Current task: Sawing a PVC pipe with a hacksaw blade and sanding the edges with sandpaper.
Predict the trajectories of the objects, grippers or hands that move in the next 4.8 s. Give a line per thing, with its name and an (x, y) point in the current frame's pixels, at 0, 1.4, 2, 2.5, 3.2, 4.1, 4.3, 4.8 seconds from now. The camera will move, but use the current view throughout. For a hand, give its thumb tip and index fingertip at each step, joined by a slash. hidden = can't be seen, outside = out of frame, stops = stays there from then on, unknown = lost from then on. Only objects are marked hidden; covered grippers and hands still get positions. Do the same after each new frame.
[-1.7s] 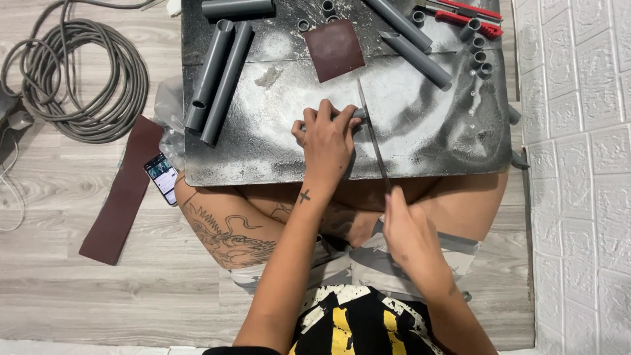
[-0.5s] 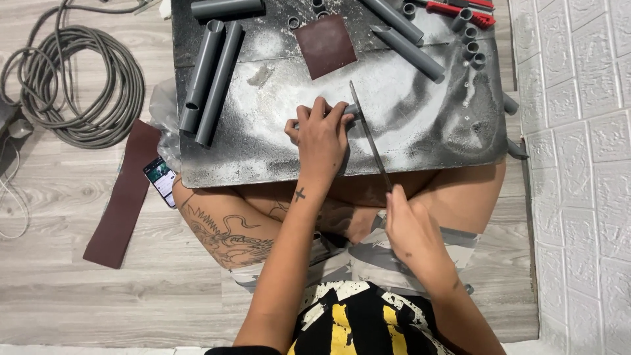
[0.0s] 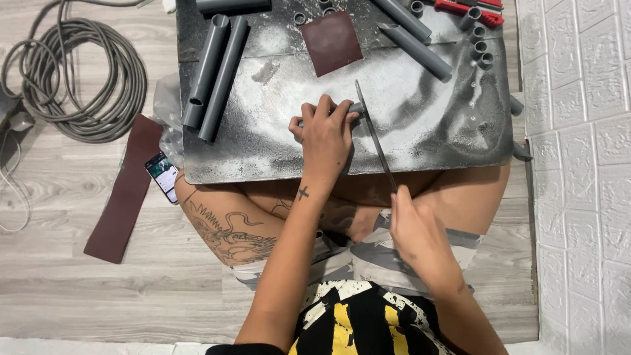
hacksaw blade with black handle: (379, 148) (397, 155) (428, 113) (430, 107) stops
short gray PVC pipe: (332, 114) (330, 120) (335, 116) (341, 121) (346, 105) (334, 111) (331, 104) (284, 109)
square of maroon sandpaper: (331, 43) (331, 43) (331, 43) (331, 43) (331, 43) (331, 43) (331, 43) (338, 33)
left hand: (358, 114)/(351, 107) (356, 115)/(349, 108) (360, 117)/(351, 102) (338, 116)/(348, 99) (311, 116)/(332, 96) (342, 118)/(345, 99) (338, 112)/(338, 90) (287, 110)/(283, 88)
right hand: (395, 196)/(397, 200) (409, 194)/(415, 204) (445, 153)/(465, 136) (401, 211)/(402, 217) (427, 141)/(433, 137) (407, 99)/(413, 90) (376, 78)/(388, 75) (358, 47)/(366, 39)

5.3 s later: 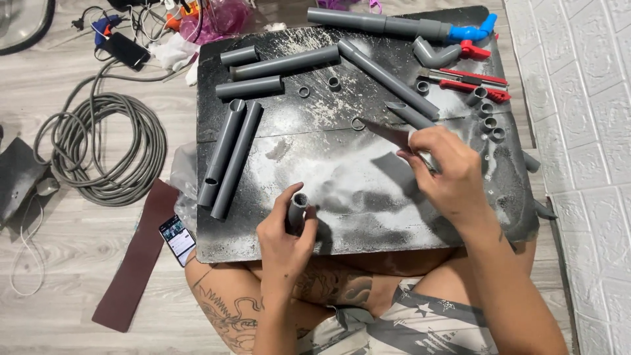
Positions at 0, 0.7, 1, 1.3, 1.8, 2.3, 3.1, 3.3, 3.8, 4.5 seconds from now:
short gray PVC pipe: (297, 213) (301, 222) (293, 213) (321, 223) (319, 203) (334, 173) (332, 160) (319, 138) (344, 128) (283, 148)
square of maroon sandpaper: (394, 135) (465, 144) (489, 156) (506, 169) (520, 179) (521, 181) (522, 181) (524, 178) (525, 184) (482, 199)
left hand: (309, 210)/(302, 185) (323, 216)/(315, 195) (322, 215)/(304, 189) (337, 221)/(335, 206) (339, 204)/(341, 186) (336, 182)/(342, 169) (335, 172)/(336, 159) (350, 153)/(349, 135) (348, 139)/(347, 133) (312, 164)/(309, 154)
right hand: (400, 149)/(406, 150) (468, 167)/(481, 158) (492, 177)/(508, 172) (528, 183)/(541, 169) (540, 188)/(553, 172) (541, 188)/(553, 176) (545, 189)/(558, 177) (544, 188)/(558, 175) (547, 191)/(558, 178) (497, 211)/(516, 184)

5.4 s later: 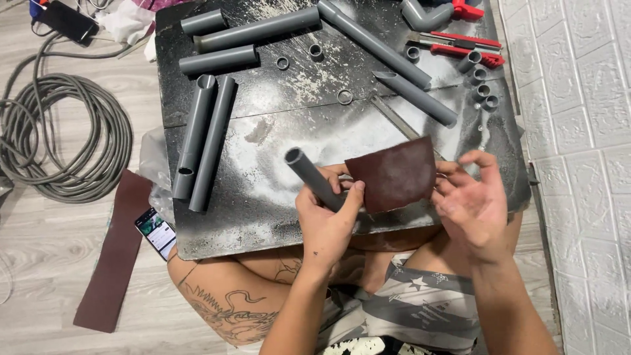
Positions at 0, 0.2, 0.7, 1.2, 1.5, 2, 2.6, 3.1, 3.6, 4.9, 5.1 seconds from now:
short gray PVC pipe: (315, 180) (320, 198) (347, 198) (346, 199) (360, 196) (255, 205) (237, 209) (236, 211) (236, 212) (419, 156) (344, 161)
square of maroon sandpaper: (393, 176) (400, 162) (395, 223) (406, 229) (410, 220) (438, 170) (432, 167) (421, 169) (422, 170) (425, 189) (427, 174)
left hand: (362, 183)/(339, 196) (370, 189)/(347, 210) (376, 218)/(354, 230) (378, 214)/(380, 204) (383, 210)/(383, 196) (286, 199)/(285, 202) (273, 204)/(259, 222) (274, 205)/(257, 224) (274, 205)/(258, 222) (387, 150)/(392, 144) (345, 158)/(346, 154)
right hand: (441, 206)/(469, 159) (417, 203)/(424, 171) (414, 217)/(398, 194) (415, 267)/(405, 227) (435, 247)/(413, 220) (472, 193)/(450, 172) (471, 185)/(445, 171) (457, 184)/(430, 169) (453, 194)/(432, 174) (446, 204)/(437, 189) (446, 195)/(439, 174)

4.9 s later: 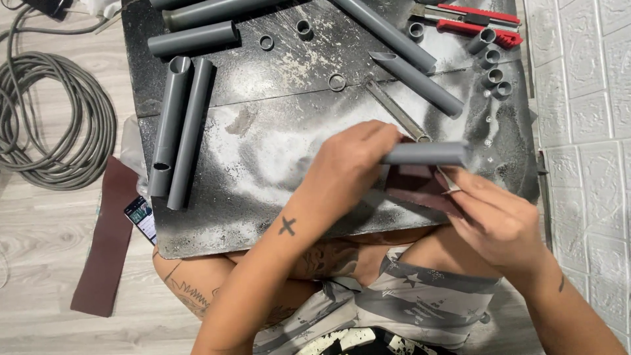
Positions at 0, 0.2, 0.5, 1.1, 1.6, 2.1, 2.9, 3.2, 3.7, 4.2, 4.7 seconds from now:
short gray PVC pipe: (419, 154) (334, 159) (240, 207) (224, 215) (222, 214) (222, 215) (205, 220) (206, 220) (198, 223) stops
square of maroon sandpaper: (424, 185) (426, 168) (427, 161) (432, 171) (432, 170) (421, 163) (386, 156) (366, 156) (323, 146) (288, 132) (281, 130)
left hand: (383, 146)/(389, 140) (336, 154)/(337, 151) (268, 193)/(267, 179) (250, 198)/(240, 224) (251, 197)/(241, 223) (251, 198)/(240, 225) (244, 199)/(231, 223) (243, 200)/(229, 224) (237, 201)/(223, 224) (228, 194)/(223, 231) (228, 194)/(221, 230)
right hand: (446, 202)/(437, 187) (446, 192)/(440, 169) (449, 181)/(443, 165) (448, 190)/(425, 170) (447, 199)/(409, 170) (436, 191)/(400, 165) (394, 181)/(365, 157) (374, 179)/(347, 155) (328, 167)/(305, 142) (292, 142)/(268, 132) (288, 141)/(269, 129)

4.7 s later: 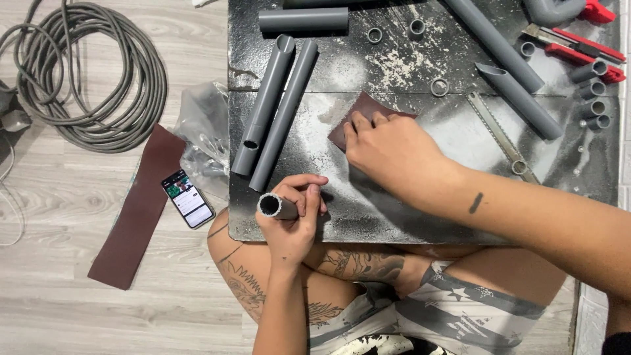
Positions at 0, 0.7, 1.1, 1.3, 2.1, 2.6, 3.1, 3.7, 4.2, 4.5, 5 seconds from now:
short gray PVC pipe: (278, 207) (280, 207) (280, 205) (281, 204) (274, 208) (280, 214) (373, 199) (417, 193) (234, 179) (222, 183) (170, 186)
square of maroon sandpaper: (370, 126) (404, 102) (430, 84) (439, 108) (494, 222) (471, 219) (445, 232) (456, 238) (469, 227) (432, 205) (388, 165)
left hand: (314, 184)/(302, 219) (318, 189)/(301, 213) (319, 188)/(303, 212) (322, 187)/(305, 212) (319, 189)/(304, 211) (329, 195)/(316, 214) (420, 225)/(386, 238) (433, 216)/(423, 216) (274, 169)/(259, 202) (263, 172)/(247, 207) (219, 169)/(206, 205)
right hand: (374, 139)/(357, 123) (375, 122)/(382, 124) (456, 94)/(420, 61) (456, 120)/(427, 79) (523, 254)/(489, 225) (482, 252)/(461, 224) (486, 276)/(498, 192) (460, 245)/(457, 238) (475, 230)/(470, 229) (441, 210)/(438, 204) (396, 168)/(396, 160)

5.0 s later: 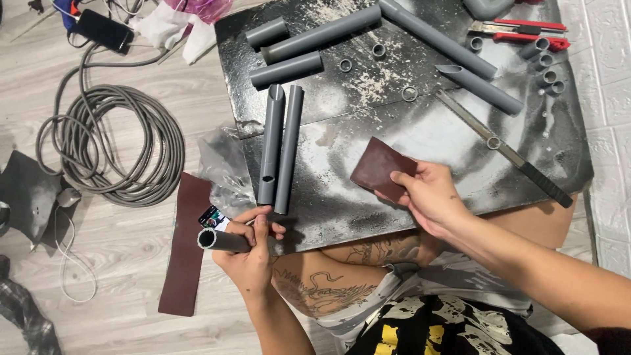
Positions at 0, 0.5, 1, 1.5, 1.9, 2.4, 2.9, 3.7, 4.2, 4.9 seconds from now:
short gray PVC pipe: (224, 241) (223, 248) (232, 250) (235, 252) (236, 251) (265, 243) (258, 243) (330, 201) (344, 192) (304, 182)
square of maroon sandpaper: (385, 171) (404, 182) (401, 227) (367, 198) (354, 192) (357, 225) (347, 216) (391, 212) (403, 208) (416, 195)
left hand: (255, 216)/(253, 247) (262, 227)/(251, 250) (271, 227)/(262, 251) (267, 224)/(264, 256) (268, 223)/(264, 255) (296, 224)/(283, 249) (285, 220)/(277, 252) (362, 210)/(342, 226) (372, 208)/(358, 222) (349, 187)/(327, 204)
right hand: (393, 172)/(391, 165) (416, 191)/(404, 172) (417, 254)/(391, 232) (375, 217)/(354, 206) (360, 210)/(340, 198) (370, 253)/(341, 229) (352, 238)/(332, 218) (391, 225)/(395, 196) (399, 232)/(399, 214) (410, 229)/(409, 197)

